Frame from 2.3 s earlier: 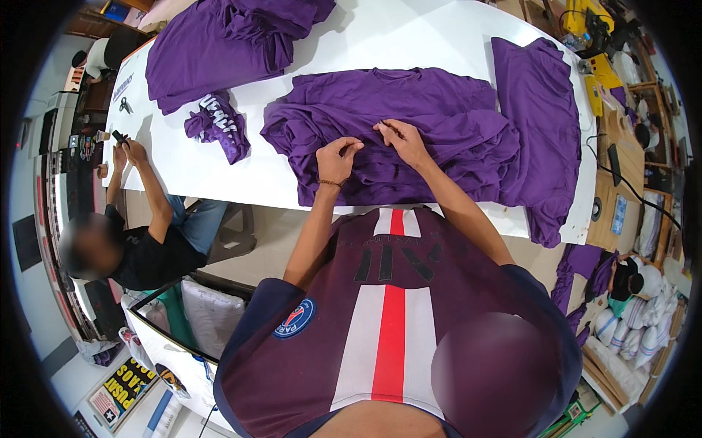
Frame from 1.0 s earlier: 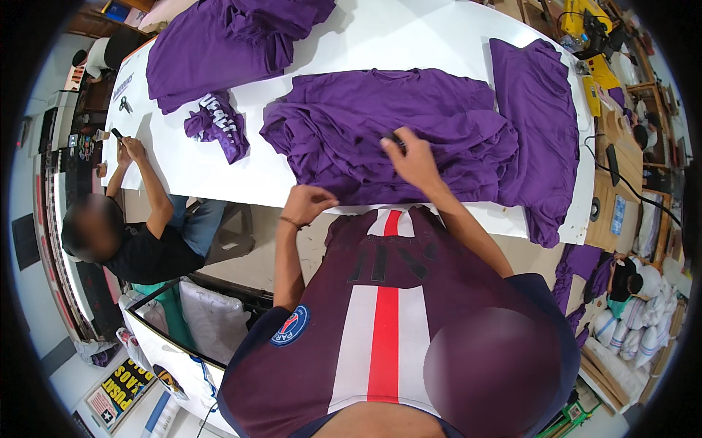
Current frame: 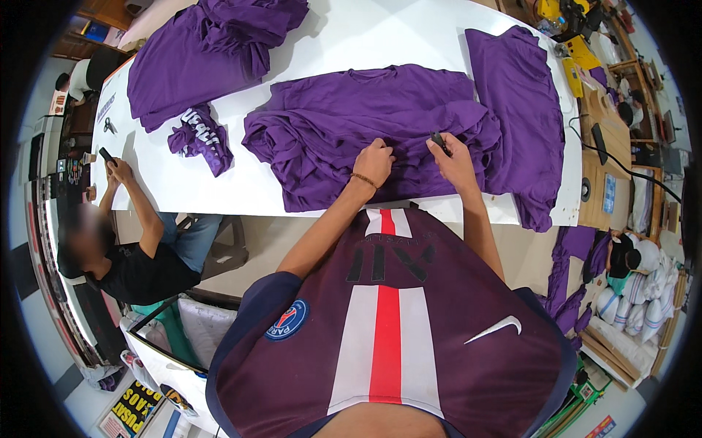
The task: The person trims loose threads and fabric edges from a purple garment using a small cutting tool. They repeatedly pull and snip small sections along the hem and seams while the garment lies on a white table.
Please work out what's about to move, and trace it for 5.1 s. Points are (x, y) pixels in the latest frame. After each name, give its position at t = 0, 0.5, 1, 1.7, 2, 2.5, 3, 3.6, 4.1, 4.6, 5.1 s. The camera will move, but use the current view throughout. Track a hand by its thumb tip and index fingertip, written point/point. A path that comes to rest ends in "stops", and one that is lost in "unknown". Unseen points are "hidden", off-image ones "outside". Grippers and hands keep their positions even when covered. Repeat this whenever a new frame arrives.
red and black thread snips: (440, 142) (428, 159) (404, 164) (402, 163) (400, 159) (398, 155) (410, 126) (421, 113) (419, 115) (418, 125) (415, 128)
left hand: (394, 158)/(390, 152) (391, 158)/(389, 156) (394, 162)/(389, 160) (391, 163)/(386, 161) (391, 166)/(387, 163) (321, 221)/(320, 218) (327, 166)/(321, 160) (332, 117)/(327, 114) (311, 127)/(315, 127) (384, 148)/(381, 130) (392, 158)/(389, 155)
right hand: (429, 143)/(431, 146) (418, 160)/(423, 158) (403, 169)/(411, 165) (403, 169)/(409, 164) (401, 166)/(408, 161) (393, 161)/(399, 144) (404, 126)/(407, 120) (410, 116)/(409, 115) (410, 120)/(407, 117) (409, 132)/(406, 127) (408, 136)/(405, 131)

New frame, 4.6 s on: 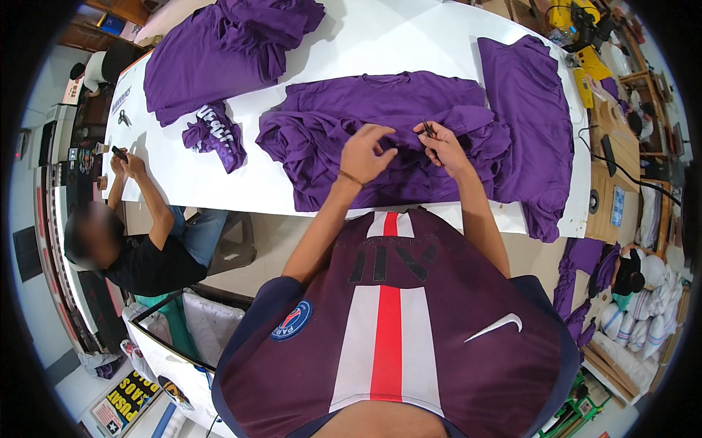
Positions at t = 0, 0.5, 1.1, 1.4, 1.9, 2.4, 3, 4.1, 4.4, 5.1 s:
red and black thread snips: (429, 131) (426, 134) (419, 167) (412, 164) (415, 159) (420, 149) (432, 125) (456, 135) (453, 138) (456, 133)
left hand: (395, 152)/(392, 134) (402, 162)/(399, 160) (402, 170)/(400, 164) (400, 171)/(398, 165) (400, 180)/(398, 176) (292, 232)/(290, 227) (353, 126)/(341, 117) (319, 122)/(322, 122) stops
right hand: (420, 138)/(417, 132) (418, 142)/(416, 137) (417, 156)/(421, 179) (407, 153)/(417, 173) (410, 147)/(419, 169) (404, 159)/(412, 149) (421, 120)/(431, 120) (445, 121)/(444, 116) (443, 115)/(442, 117) (448, 119)/(444, 120)

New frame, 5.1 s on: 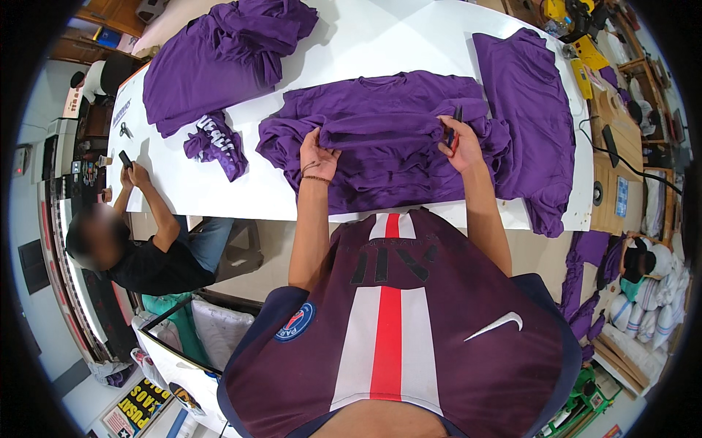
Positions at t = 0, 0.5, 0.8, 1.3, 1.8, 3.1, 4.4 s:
red and black thread snips: (455, 131) (455, 121) (445, 125) (398, 134) (367, 123) (366, 132) (435, 118)
left hand: (314, 129)/(321, 127) (330, 130)/(330, 134) (341, 127)/(333, 127) (330, 118)/(331, 126) (334, 125)/(334, 124) (334, 126)/(330, 131) (293, 189)/(288, 175)
right hand: (446, 118)/(443, 119) (434, 122)/(435, 117) (425, 130)/(427, 126) (383, 133)/(383, 131) (356, 126)/(354, 117) (361, 130)/(366, 146) (416, 117)/(418, 121)

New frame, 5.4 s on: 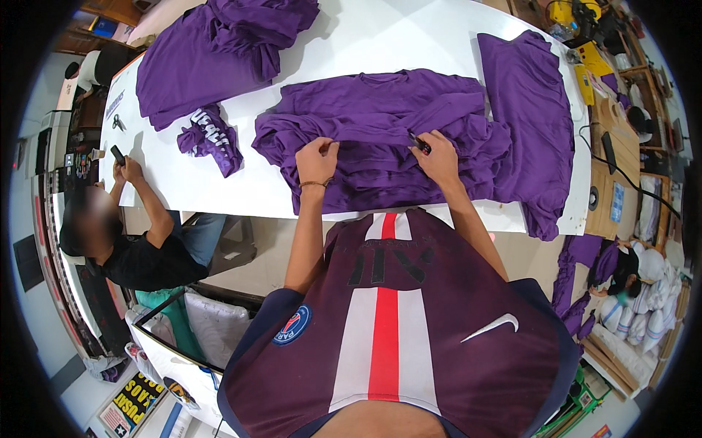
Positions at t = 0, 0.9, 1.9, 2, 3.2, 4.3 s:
red and black thread snips: (420, 143) (438, 153) (444, 138) (444, 136) (447, 137) (442, 146)
left hand: (337, 143)/(331, 143) (333, 159)/(326, 154) (309, 131)/(315, 132) (310, 131)/(315, 131) (314, 125)/(319, 123) (335, 150)/(333, 152)
right hand: (419, 147)/(421, 139) (429, 152)/(433, 144) (428, 129)/(429, 132) (430, 125)/(430, 129) (441, 116)/(438, 118) (426, 145)/(429, 155)

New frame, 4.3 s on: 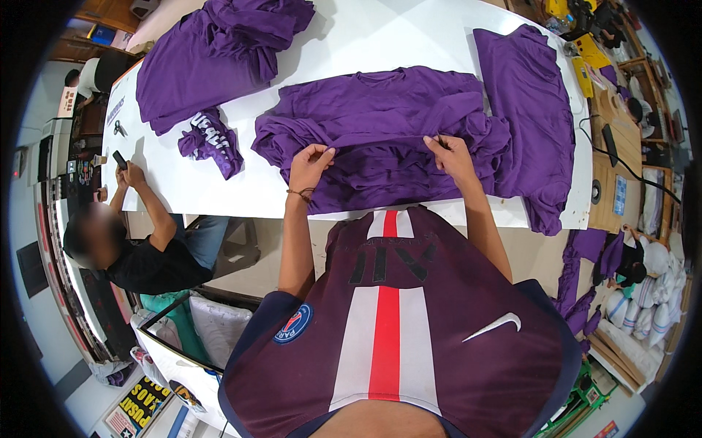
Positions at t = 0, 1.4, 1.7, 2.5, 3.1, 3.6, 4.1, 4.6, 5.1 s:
red and black thread snips: (441, 142) (452, 95) (458, 112) (454, 140) (440, 135) (445, 139) (437, 159) (423, 156) (420, 154)
left hand: (334, 149)/(332, 152) (338, 105)/(336, 95) (338, 108)/(335, 90) (388, 140)/(389, 132) (412, 135)/(405, 128) (412, 150)/(410, 145) (407, 154)/(404, 148) (405, 156)/(403, 149) (406, 161)/(405, 154)
right hand: (424, 142)/(428, 152) (439, 93)/(440, 91) (444, 110)/(445, 104) (441, 140)/(440, 133) (429, 130)/(433, 128) (430, 134)/(429, 136) (432, 138)/(425, 160) (416, 142)/(420, 164) (415, 144)/(419, 164)

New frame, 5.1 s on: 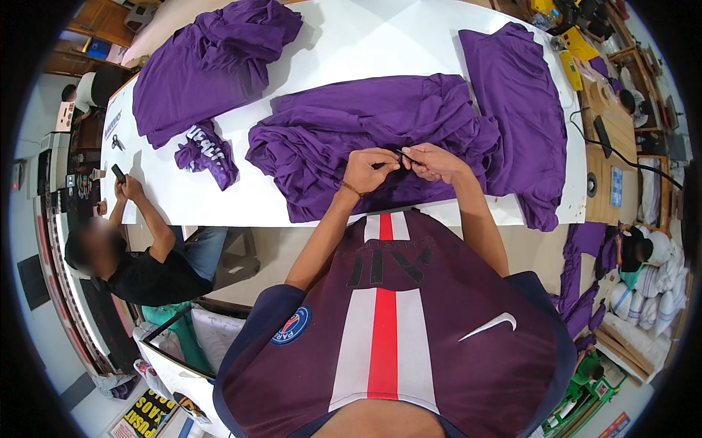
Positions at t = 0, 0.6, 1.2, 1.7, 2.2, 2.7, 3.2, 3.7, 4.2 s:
red and black thread snips: (410, 158) (425, 150) (439, 146) (441, 163) (439, 166) (418, 173) (412, 167) (409, 168) (434, 150)
left hand: (396, 166)/(395, 158) (333, 220)/(332, 220) (356, 197)/(356, 193) (393, 174)/(385, 173) (394, 162)/(394, 165) (389, 158)/(388, 156) (387, 162)/(386, 156) (381, 170)/(381, 165) (270, 226)/(274, 211)
right hand: (404, 148)/(410, 168) (420, 133)/(416, 154) (425, 127)/(416, 134) (430, 144)/(421, 150) (425, 146)/(417, 153) (410, 160)/(403, 175) (402, 154)/(398, 170) (399, 159)/(400, 174) (423, 129)/(418, 144)

